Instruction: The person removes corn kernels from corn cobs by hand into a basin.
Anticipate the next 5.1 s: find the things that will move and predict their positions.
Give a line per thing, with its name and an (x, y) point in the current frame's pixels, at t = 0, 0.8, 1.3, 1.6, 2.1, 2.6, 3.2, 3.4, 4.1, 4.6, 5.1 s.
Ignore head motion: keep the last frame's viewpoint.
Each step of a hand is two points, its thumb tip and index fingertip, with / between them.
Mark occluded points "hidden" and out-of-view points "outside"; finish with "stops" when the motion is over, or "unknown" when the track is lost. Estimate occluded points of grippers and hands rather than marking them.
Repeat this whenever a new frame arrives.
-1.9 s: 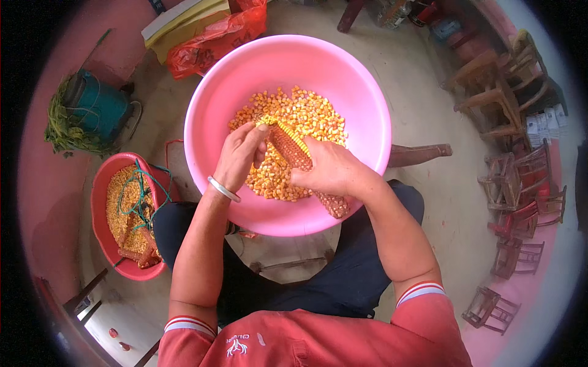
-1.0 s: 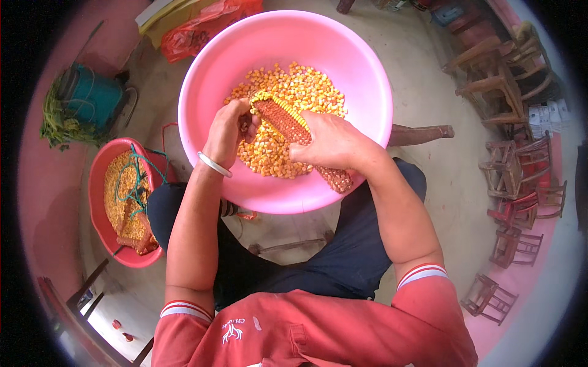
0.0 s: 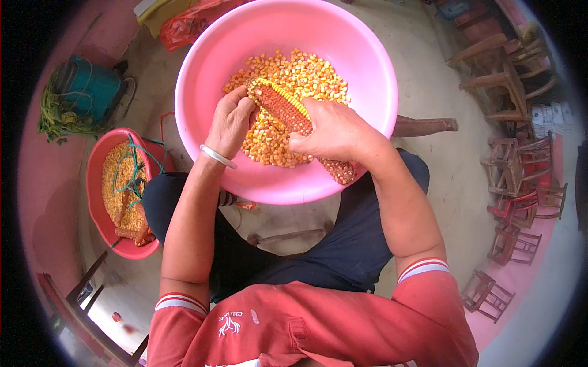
partly shelled corn cob: (301, 128) (288, 116) (292, 114) (289, 116) (290, 114) (291, 114) (309, 123) (292, 121) (309, 121) (287, 119) (293, 125)
left hand: (252, 95)/(255, 110) (244, 73)/(253, 92) (244, 81)/(253, 97) (244, 76)/(255, 93) (249, 84)/(256, 102) (248, 82)/(255, 101) (275, 88)/(279, 111) (248, 95)/(256, 116) (267, 92)/(278, 101) (249, 86)/(258, 108) (250, 87)/(264, 108)
right hand: (297, 141)/(312, 125) (282, 129)/(298, 109) (285, 126)/(301, 106) (282, 128)/(296, 105) (284, 129)/(300, 107) (286, 126)/(302, 103) (296, 130)/(306, 106) (284, 134)/(296, 112) (298, 130)/(309, 109) (287, 130)/(299, 105) (290, 140)/(301, 114)

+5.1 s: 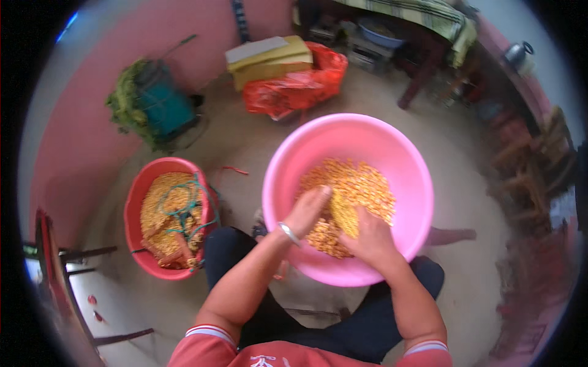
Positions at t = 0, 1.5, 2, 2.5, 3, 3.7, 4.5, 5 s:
partly shelled corn cob: (350, 223) (353, 218) (349, 219) (348, 219) (346, 217) (337, 204) (343, 216) (341, 217)
left hand: (328, 185)/(332, 204) (329, 190)/(333, 194) (322, 199)/(330, 194) (331, 191)/(333, 187) (330, 194)/(330, 191) (335, 202)/(337, 194) (349, 194)/(353, 200) (353, 199)/(350, 203)
right hand: (344, 234)/(356, 215) (350, 230)/(363, 211) (346, 230)/(359, 211) (345, 227)/(357, 209) (342, 227)/(354, 210) (332, 214)/(350, 202) (362, 176)/(362, 195) (358, 174)/(360, 196)

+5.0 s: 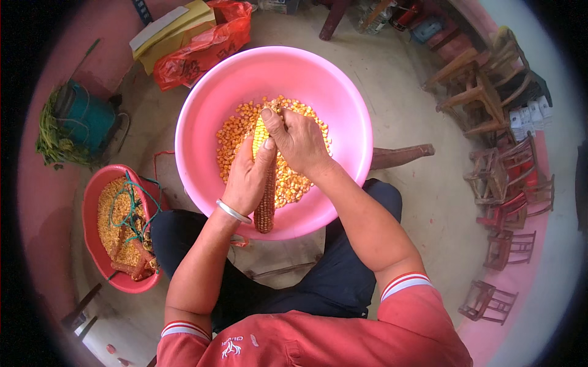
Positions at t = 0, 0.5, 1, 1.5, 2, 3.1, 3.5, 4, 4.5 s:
partly shelled corn cob: (265, 165) (263, 163) (264, 165) (259, 165) (258, 161) (251, 154) (258, 154) (278, 158) (285, 130)
left hand: (269, 141)/(272, 146) (263, 138)/(270, 142) (254, 141)/(267, 150) (255, 139)/(264, 142) (257, 141)/(259, 143) (257, 140)/(241, 138) (242, 127)/(240, 142) (240, 127)/(247, 137) (261, 141)/(260, 153)
right hand: (268, 111)/(282, 135) (279, 108)/(280, 128) (276, 110)/(278, 127) (275, 110)/(275, 132) (274, 109)/(272, 131) (290, 129)/(295, 120) (257, 186)/(248, 154) (280, 141)/(259, 154) (288, 116)/(274, 127)

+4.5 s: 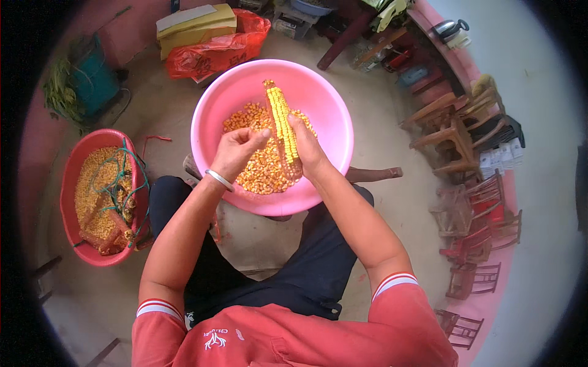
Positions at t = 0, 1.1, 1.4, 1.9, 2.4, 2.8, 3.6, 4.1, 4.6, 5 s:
partly shelled corn cob: (285, 128) (281, 110) (282, 111) (286, 110) (279, 116) (276, 115) (274, 117) stops
left hand: (265, 132)/(260, 143) (278, 115)/(273, 121) (277, 119)/(274, 122) (270, 126)/(267, 124) (274, 124)/(271, 125) (272, 120)/(264, 125) (271, 120)/(265, 126) (267, 124)/(266, 123) (268, 114)/(263, 121) (266, 126)/(263, 125)
right hand: (290, 117)/(276, 125) (285, 95)/(273, 106) (286, 97)/(274, 109) (287, 98)/(277, 110) (278, 104)/(270, 117) (276, 104)/(269, 113) (274, 106)/(266, 117) stops

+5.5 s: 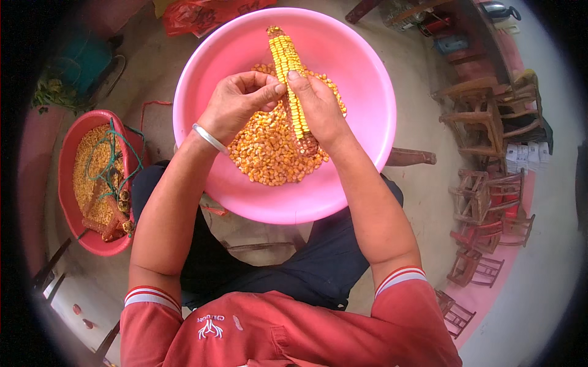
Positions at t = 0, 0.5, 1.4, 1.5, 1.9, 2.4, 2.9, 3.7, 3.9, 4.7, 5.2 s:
left hand: (283, 87)/(279, 90) (272, 105)/(267, 101) (276, 104)/(268, 100) (276, 90)/(268, 90) (280, 91)/(278, 90) (274, 80)/(269, 92) (277, 89)/(273, 90) (277, 81)/(273, 88) (273, 90)/(272, 91) (273, 79)/(271, 86) (280, 91)/(278, 92)
right hand: (293, 74)/(279, 84) (296, 72)/(283, 85) (294, 74)/(284, 87) (290, 77)/(281, 89) (292, 77)/(279, 89) (288, 79)/(277, 87) (290, 79)/(279, 93) (292, 81)/(280, 90) (288, 87)/(278, 92) (296, 81)/(287, 91) (296, 82)/(282, 98)

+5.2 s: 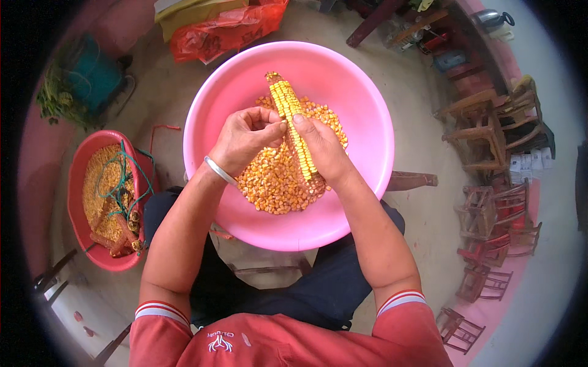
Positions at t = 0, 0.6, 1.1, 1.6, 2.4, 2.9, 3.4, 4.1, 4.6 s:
left hand: (284, 125)/(282, 126) (278, 113)/(278, 120) (278, 142)/(275, 141) (279, 117)/(276, 118) (274, 111)/(273, 116) (278, 147)/(276, 144) (270, 112)/(272, 116) (268, 109)/(267, 118) (269, 149)/(265, 147)

